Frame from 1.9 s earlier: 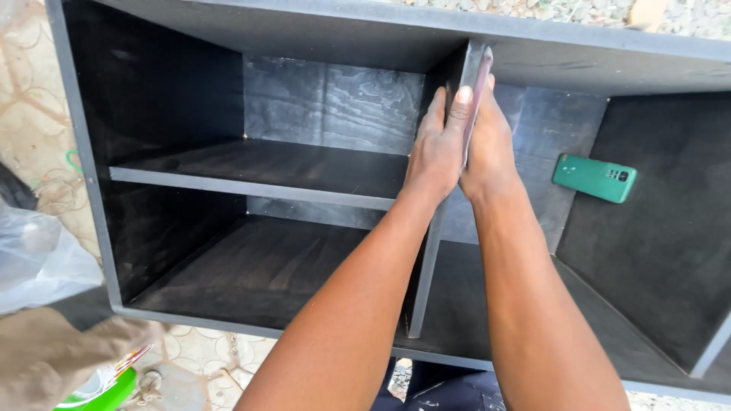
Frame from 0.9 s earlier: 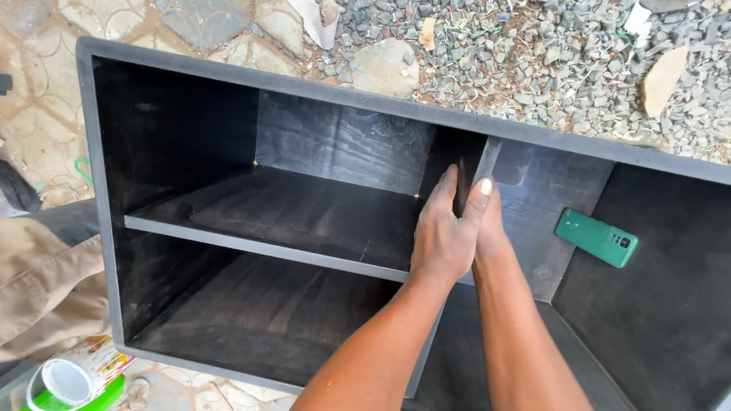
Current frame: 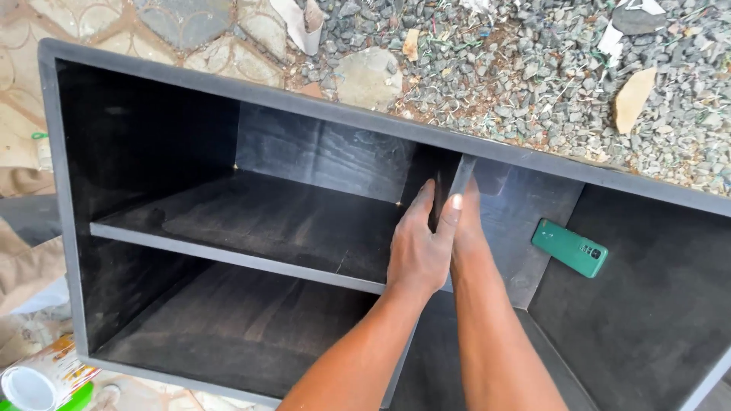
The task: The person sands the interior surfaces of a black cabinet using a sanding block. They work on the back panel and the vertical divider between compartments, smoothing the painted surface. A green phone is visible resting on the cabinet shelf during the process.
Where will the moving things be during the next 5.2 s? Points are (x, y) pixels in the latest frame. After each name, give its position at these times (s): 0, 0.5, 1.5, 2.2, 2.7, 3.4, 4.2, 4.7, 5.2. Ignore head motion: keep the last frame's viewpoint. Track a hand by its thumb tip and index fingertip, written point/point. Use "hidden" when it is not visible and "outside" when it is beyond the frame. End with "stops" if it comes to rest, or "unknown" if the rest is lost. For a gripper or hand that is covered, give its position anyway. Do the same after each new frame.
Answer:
small worn grey sandpaper piece: hidden hidden hidden (486, 282) (488, 271) (464, 223) stops
larger folded grey sandpaper sheet: (490, 178) (490, 178) (490, 178) (490, 178) (490, 178) (482, 173) (543, 296) (492, 300) (445, 269)
left hand: (459, 195)/(431, 183) (458, 193)/(428, 183) (454, 198)/(427, 180) (470, 317)/(472, 281) (505, 316)/(482, 277) (483, 214)/(473, 214) (514, 263)/(502, 243) (441, 260)/(437, 268) (400, 249)/(390, 252)
right hand: (446, 180)/(439, 172) (452, 191)/(449, 180) (439, 167)/(435, 173) (495, 277)/(484, 275) (495, 272)/(511, 297) (472, 180)/(503, 175) (531, 289)/(530, 269) (499, 281)/(489, 272) (434, 235)/(462, 229)

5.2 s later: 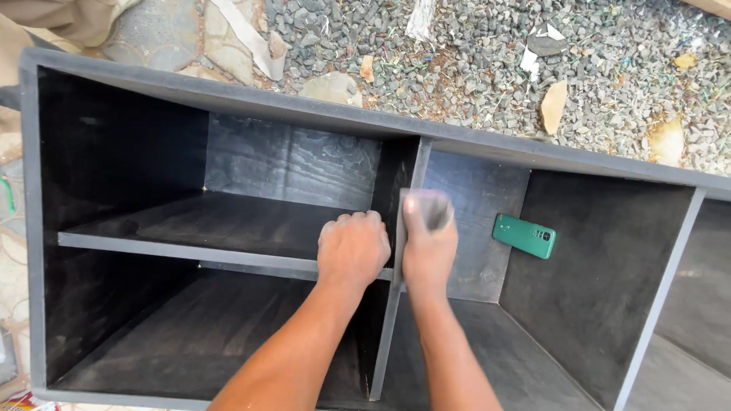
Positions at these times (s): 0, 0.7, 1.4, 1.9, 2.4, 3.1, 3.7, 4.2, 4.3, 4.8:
larger folded grey sandpaper sheet: (420, 223) (423, 207) (435, 218) (429, 208) (449, 163) (441, 192) (438, 187) (435, 196) (441, 179) (437, 190)
left hand: (378, 226)/(369, 232) (392, 222)/(377, 233) (400, 213)/(375, 228) (388, 214)/(372, 239) (389, 213)/(374, 236) (387, 212)/(374, 237) (385, 210)/(373, 235) (387, 207)/(375, 232) (391, 210)/(373, 230) (398, 212)/(373, 228)
right hand: (407, 196)/(431, 198) (413, 183)/(422, 197) (448, 210)/(441, 211) (412, 203)/(415, 210) (429, 149)/(435, 161) (422, 171)/(437, 184) (421, 171)/(430, 183) (419, 177)/(427, 190) (425, 161)/(436, 173) (421, 176)/(430, 191)

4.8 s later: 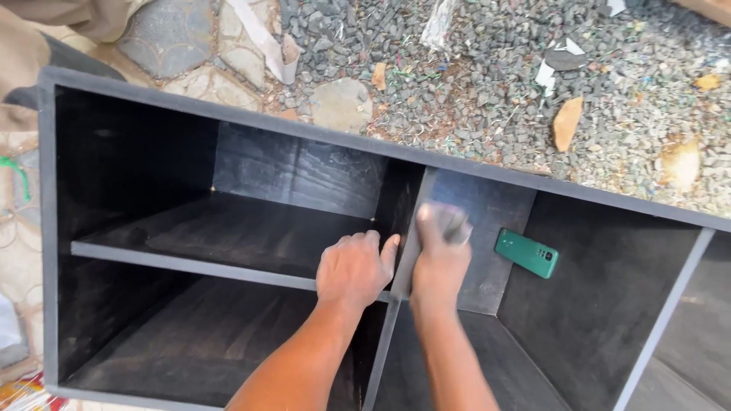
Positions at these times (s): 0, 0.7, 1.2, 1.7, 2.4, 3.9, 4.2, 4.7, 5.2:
larger folded grey sandpaper sheet: (434, 234) (433, 223) (432, 230) (438, 201) (434, 249) (442, 198) (444, 209) (437, 238) (444, 206)
left hand: (397, 241)/(373, 252) (392, 238)/(375, 264) (409, 325)/(370, 324) (406, 356)/(370, 343) (409, 306)/(382, 304) (387, 253)/(389, 237) (390, 255)/(390, 239) (385, 242)/(372, 258) (383, 247)/(373, 262)
right hand: (421, 211)/(430, 225) (424, 197)/(431, 215) (419, 199)/(430, 220) (426, 174)/(443, 181) (415, 229)/(425, 247) (425, 168)/(437, 184) (432, 183)/(440, 199) (423, 207)/(430, 223) (427, 181)/(436, 200)

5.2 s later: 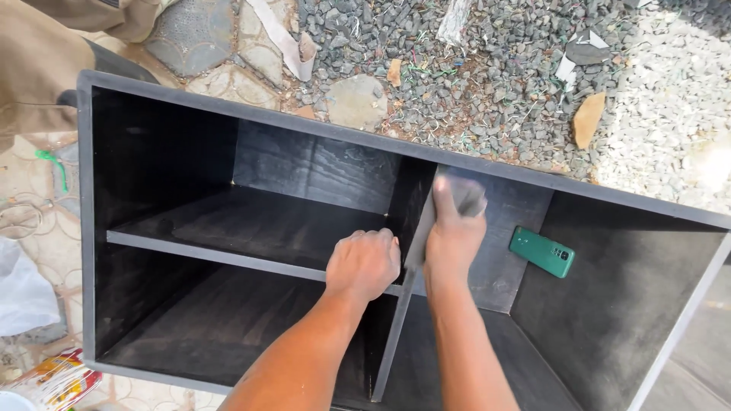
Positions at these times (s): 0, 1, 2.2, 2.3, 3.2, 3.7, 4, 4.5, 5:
larger folded grey sandpaper sheet: (453, 202) (453, 198) (466, 206) (466, 205) (465, 208) (459, 215) (459, 222) (449, 254) (452, 255)
right hand: (437, 178)/(446, 197) (437, 168)/(444, 180) (456, 213)/(444, 181) (457, 213)/(441, 184) (453, 214)/(442, 183) (449, 221)/(438, 193) (447, 226)/(432, 201) (427, 260)/(420, 240) (429, 239)/(435, 242)

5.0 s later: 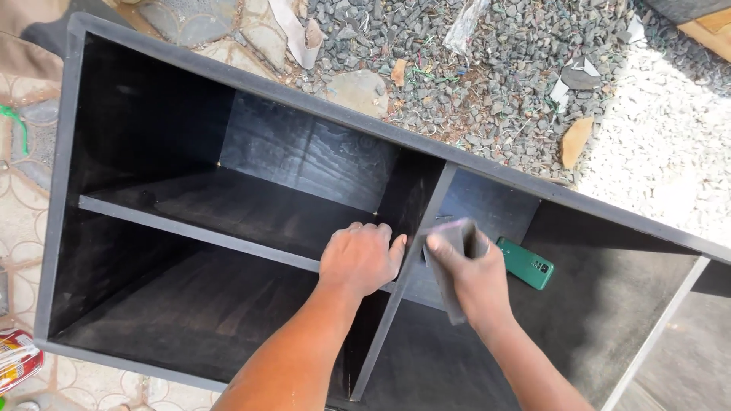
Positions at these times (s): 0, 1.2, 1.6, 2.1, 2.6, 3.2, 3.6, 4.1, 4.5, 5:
larger folded grey sandpaper sheet: (452, 257) (424, 275) (408, 304) (437, 243) (431, 267) (452, 229) (456, 196) (448, 223) (434, 250) (394, 334)
left hand: (402, 237)/(382, 244) (401, 232)/(375, 243) (403, 232)/(375, 242) (403, 231)/(369, 252) (407, 233)/(378, 238) (408, 234)/(377, 240) (403, 230)/(377, 244) stops
right hand: (431, 238)/(435, 243) (409, 247)/(415, 256) (394, 275)/(396, 291) (428, 219)/(428, 231) (418, 239)/(424, 253) (441, 201)/(448, 216) (448, 162)/(455, 178) (432, 204)/(441, 216) (418, 226)/(426, 242) (385, 308)/(388, 320)

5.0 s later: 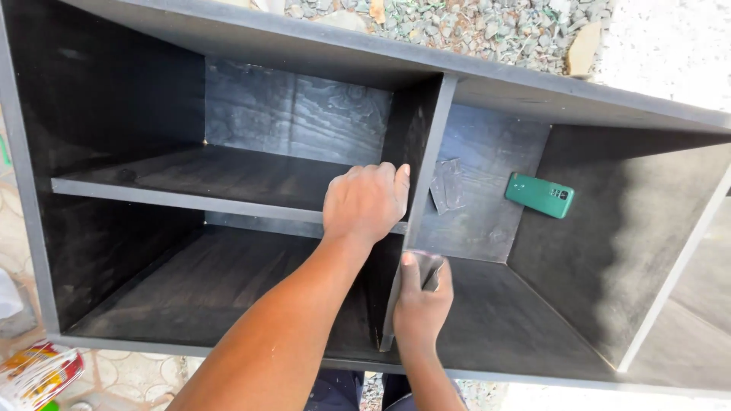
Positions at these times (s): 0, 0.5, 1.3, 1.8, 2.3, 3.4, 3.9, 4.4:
larger folded grey sandpaper sheet: (419, 277) (435, 216) (449, 175) (442, 204) (489, 153) (466, 103) stops
left hand: (407, 169)/(385, 192) (413, 173)/(390, 193) (411, 168)/(393, 193) (454, 97)/(427, 113) (458, 76)/(448, 77) (400, 186)/(408, 153) (402, 181)/(410, 152) (401, 179)/(409, 155)
right hand: (406, 252)/(411, 265) (418, 188)/(427, 204) (432, 147)/(436, 163) (438, 171)/(438, 181) (475, 115)/(478, 132) (458, 81)/(458, 96) (462, 82)/(464, 95) (457, 80)/(464, 91)

